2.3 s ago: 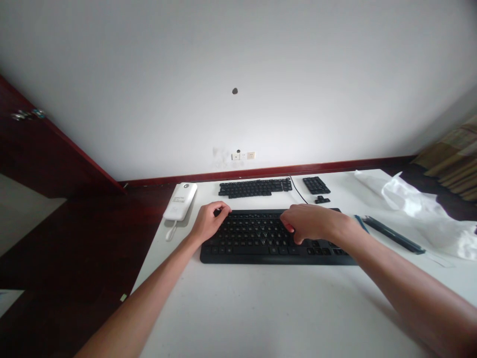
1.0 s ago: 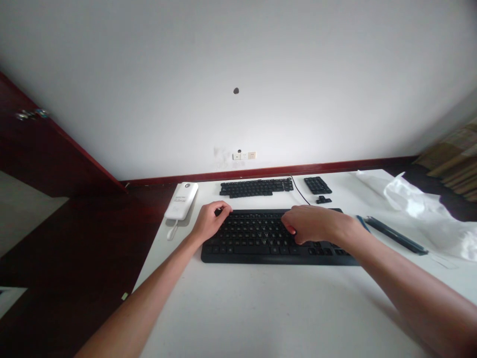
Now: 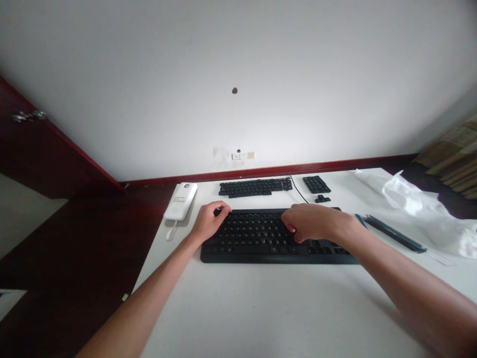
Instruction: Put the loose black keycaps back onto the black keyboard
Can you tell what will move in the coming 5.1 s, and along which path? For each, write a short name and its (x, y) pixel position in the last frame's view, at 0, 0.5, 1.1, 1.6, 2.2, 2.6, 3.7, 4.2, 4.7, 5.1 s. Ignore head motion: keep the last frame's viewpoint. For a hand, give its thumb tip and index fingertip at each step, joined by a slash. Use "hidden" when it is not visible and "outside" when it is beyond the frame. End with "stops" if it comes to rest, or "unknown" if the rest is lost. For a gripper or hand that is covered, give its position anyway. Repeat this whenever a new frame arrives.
wide black keycap: hidden hidden hidden hidden (280, 194) (281, 192) (289, 201) (301, 225) (297, 228) (296, 228)
right hand: (302, 240)/(292, 232) (304, 241)/(292, 237) (278, 223)/(278, 226) (291, 196)/(281, 184) (290, 196)/(282, 190) (287, 194)/(282, 189) (293, 204)/(289, 203) (310, 235)/(300, 229) (306, 234)/(299, 231) (304, 232)/(297, 231)

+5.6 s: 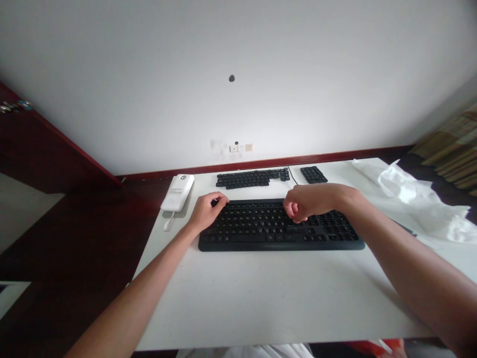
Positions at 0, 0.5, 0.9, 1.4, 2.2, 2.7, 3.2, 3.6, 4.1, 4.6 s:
thin metal stabilizer wire: hidden hidden hidden hidden hidden (286, 206) (281, 205) (279, 209) (291, 214) (297, 218)
left hand: (227, 197)/(228, 204) (234, 203)/(236, 204) (254, 224)/(254, 216) (244, 213)/(243, 211) (243, 213)/(243, 212) (261, 218)/(259, 214) (285, 209)/(277, 213) (278, 210)/(273, 217) (277, 213)/(277, 213) (276, 223)/(281, 223)
right hand: (299, 221)/(297, 222) (286, 210)/(283, 210) (260, 218)/(260, 217) (285, 216)/(286, 218) (289, 217)/(295, 223) (286, 197)/(288, 207) (285, 200)/(284, 206) (285, 207)/(284, 208) (295, 212)/(300, 216) (303, 216)/(311, 221)

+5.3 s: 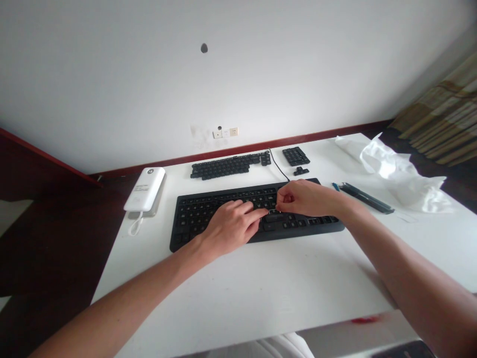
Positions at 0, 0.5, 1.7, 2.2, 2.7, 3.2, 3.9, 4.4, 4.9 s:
right hand: (281, 206)/(289, 210) (280, 207)/(285, 211) (283, 199)/(281, 202) (281, 204)/(280, 207) (282, 206)/(283, 207) (286, 190)/(287, 192) (343, 192)/(350, 198) (357, 195)/(360, 200) (356, 198)/(357, 193)

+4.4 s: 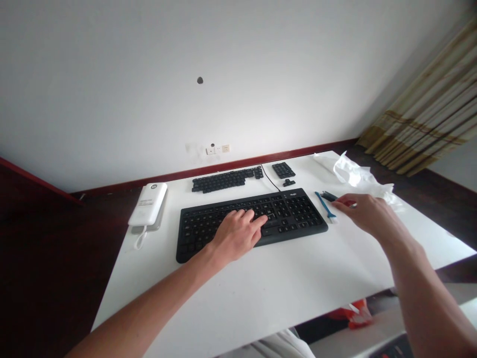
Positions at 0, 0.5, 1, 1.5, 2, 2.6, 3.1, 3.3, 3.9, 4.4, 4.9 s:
black keycap puller tool: (347, 203) (341, 201) (329, 189) (274, 205) (287, 186) (291, 183) (286, 187) (293, 184) (296, 182) (290, 185) (287, 189)
left hand: (259, 226)/(266, 220) (259, 227)/(266, 220) (262, 227)/(268, 213) (274, 222)/(267, 219) (272, 238)/(269, 218) stops
right hand: (335, 201)/(339, 205) (336, 204)/(336, 199) (320, 191)/(320, 188) (275, 214)/(269, 204) (283, 189)/(284, 181) (279, 180)/(290, 197) (272, 187)/(285, 201) (278, 183)/(291, 199) (286, 184)/(295, 195) (274, 186)/(288, 199) (269, 189)/(283, 202)

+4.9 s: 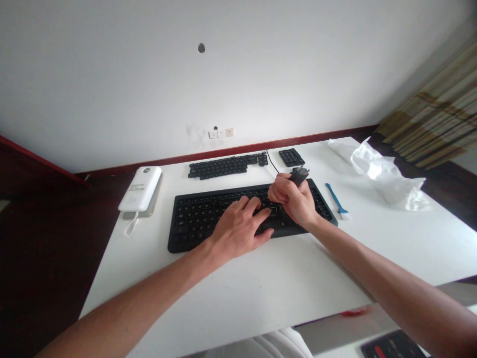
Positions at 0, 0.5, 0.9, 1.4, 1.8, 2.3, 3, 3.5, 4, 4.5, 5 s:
black keycap puller tool: (295, 180) (295, 180) (311, 172) (298, 182) (291, 187) (306, 177) (308, 178) (298, 181) stops
right hand: (273, 178)/(288, 195) (273, 181)/(288, 195) (293, 173)/(303, 187) (277, 185)/(291, 199) (270, 191)/(285, 204) (283, 178)/(299, 193) (282, 179)/(300, 195) (275, 183)/(293, 199) (269, 186)/(285, 203) (275, 183)/(294, 198) (271, 186)/(288, 201)

